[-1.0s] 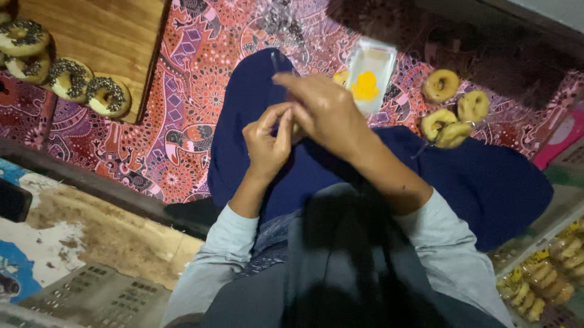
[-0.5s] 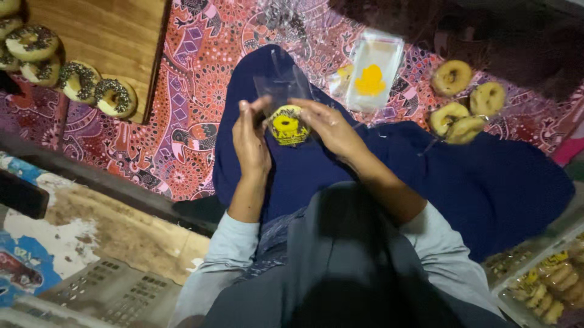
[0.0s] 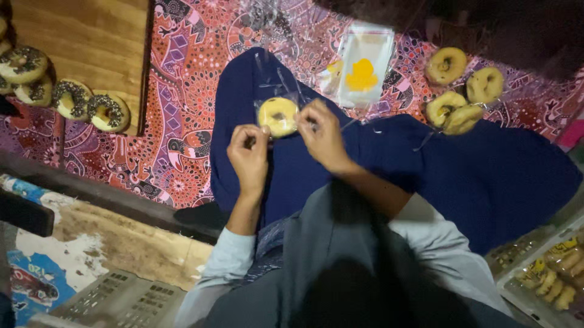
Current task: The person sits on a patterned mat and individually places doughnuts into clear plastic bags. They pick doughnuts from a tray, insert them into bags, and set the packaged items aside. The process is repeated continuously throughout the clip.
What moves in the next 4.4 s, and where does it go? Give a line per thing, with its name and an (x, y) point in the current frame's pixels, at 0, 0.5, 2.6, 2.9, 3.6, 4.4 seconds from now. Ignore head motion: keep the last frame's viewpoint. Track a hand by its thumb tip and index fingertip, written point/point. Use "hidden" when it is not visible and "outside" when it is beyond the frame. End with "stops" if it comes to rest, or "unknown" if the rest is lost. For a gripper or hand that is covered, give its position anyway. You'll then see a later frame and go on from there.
doughnut in clear bag: (277, 117) (440, 88) (455, 100) stops
chocolate sprinkle doughnut: hidden hidden hidden hidden (418, 65) (356, 63)
clear plastic bag with yellow label: hidden hidden (344, 47) (340, 39) (326, 31) (345, 43)
left hand: (264, 125)/(262, 135) (367, 52)/(365, 32) (314, 1)/outside (310, 0)/outside (287, 2)/outside (304, 12)/outside
right hand: (296, 112)/(302, 116) (449, 67)/(446, 64) unknown

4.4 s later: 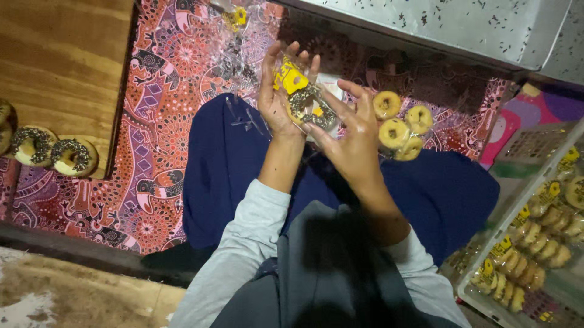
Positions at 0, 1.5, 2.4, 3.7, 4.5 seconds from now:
chocolate sprinkle doughnut: (310, 107) (339, 64) (294, 95) (247, 171) (239, 147)
clear plastic bag with yellow label: (299, 91) (295, 78) (291, 92) (246, 163) (239, 144)
left hand: (265, 68)/(275, 46) (253, 60)/(270, 49) (311, 147)/(267, 105) (223, 153)/(229, 139) (218, 163)/(223, 170)
right hand: (308, 129)/(324, 90) (347, 90)/(356, 60) (301, 114)/(307, 80) (292, 118)/(290, 99) (264, 144)/(267, 144)

